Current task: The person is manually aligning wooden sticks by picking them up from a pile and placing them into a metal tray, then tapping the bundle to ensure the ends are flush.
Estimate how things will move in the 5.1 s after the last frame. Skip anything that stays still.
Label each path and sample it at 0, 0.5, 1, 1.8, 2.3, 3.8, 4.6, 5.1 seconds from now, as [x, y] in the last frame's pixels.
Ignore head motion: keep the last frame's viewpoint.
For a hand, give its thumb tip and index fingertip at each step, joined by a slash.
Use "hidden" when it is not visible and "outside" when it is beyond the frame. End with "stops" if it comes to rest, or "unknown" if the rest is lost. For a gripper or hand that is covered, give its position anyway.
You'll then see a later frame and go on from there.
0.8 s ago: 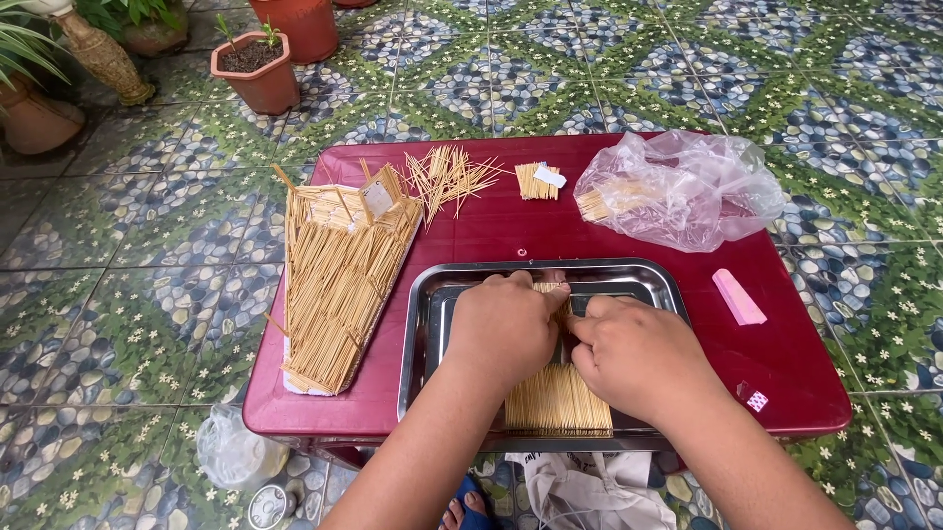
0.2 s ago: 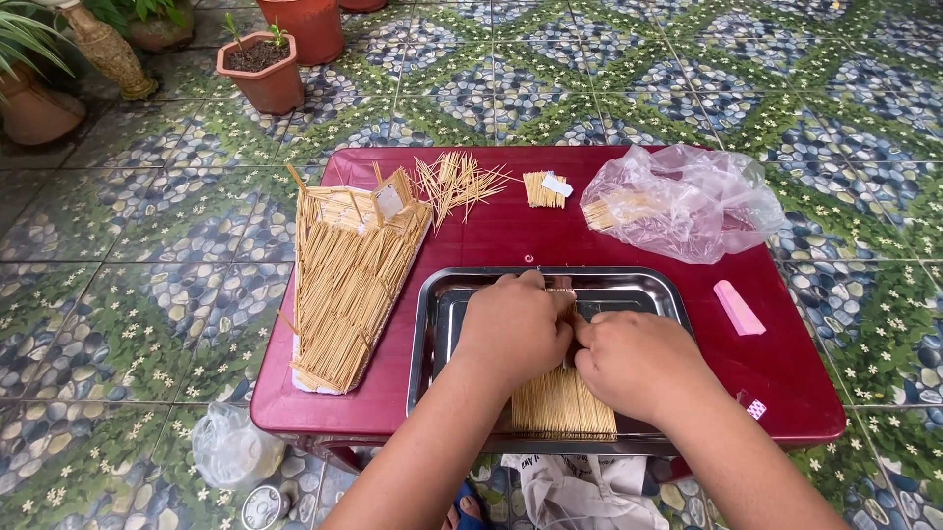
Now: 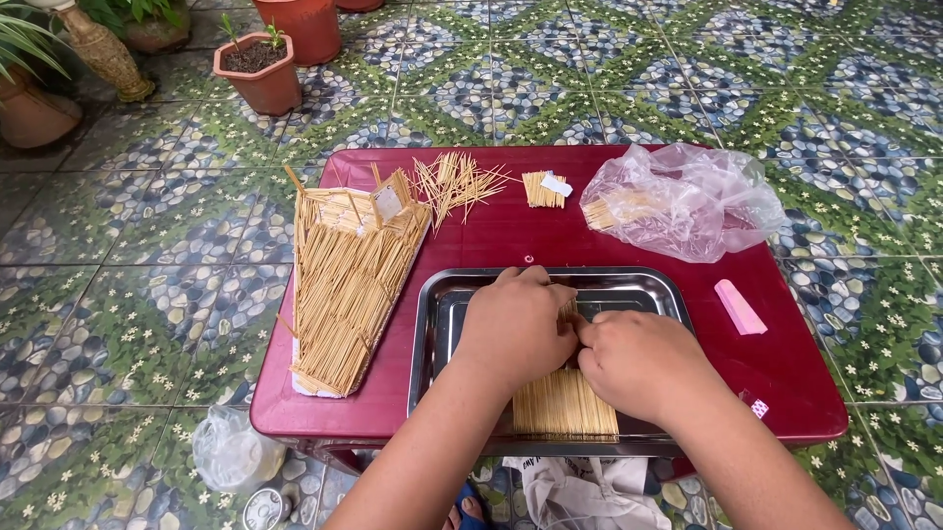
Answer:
small bundle of wooden sticks: [567, 314] [570, 317] hidden hidden [563, 320] [548, 312] stops
left hand: [565, 333]/[567, 303] [576, 337]/[570, 297] [576, 331]/[573, 302] [563, 320]/[560, 303] [540, 326]/[569, 295] [515, 331]/[534, 322] [510, 321]/[517, 293] [495, 322]/[499, 290]
right hand: [587, 349]/[592, 359] [591, 337]/[595, 355] [600, 329]/[592, 352] [587, 328]/[600, 355] [589, 325]/[599, 354] [587, 331]/[574, 332] [566, 283]/[588, 305] [535, 293]/[578, 308]

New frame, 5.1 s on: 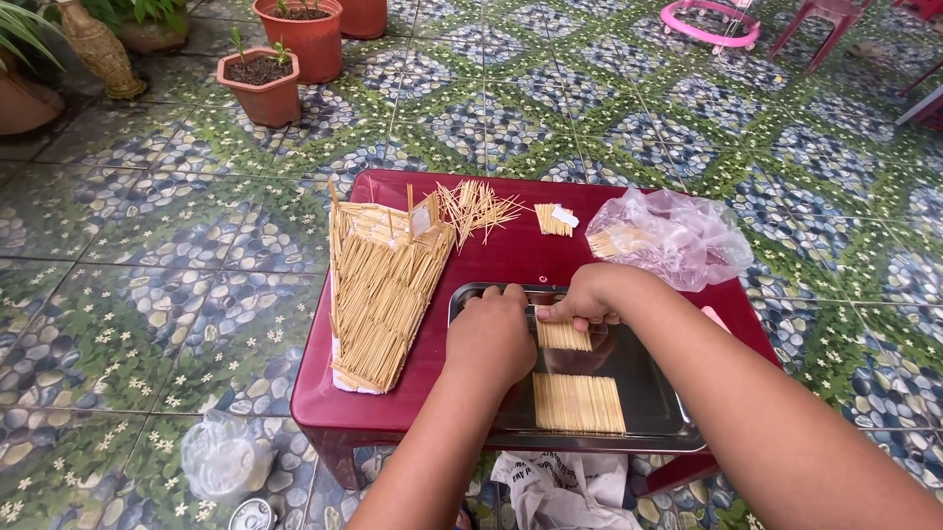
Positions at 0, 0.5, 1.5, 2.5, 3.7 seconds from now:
left hand: [512, 336]/[514, 307] [512, 336]/[517, 307] [524, 342]/[542, 338] stops
right hand: [542, 313]/[580, 328] [531, 315]/[577, 324] [551, 316]/[597, 323] [558, 307]/[606, 316] [570, 322]/[610, 328]

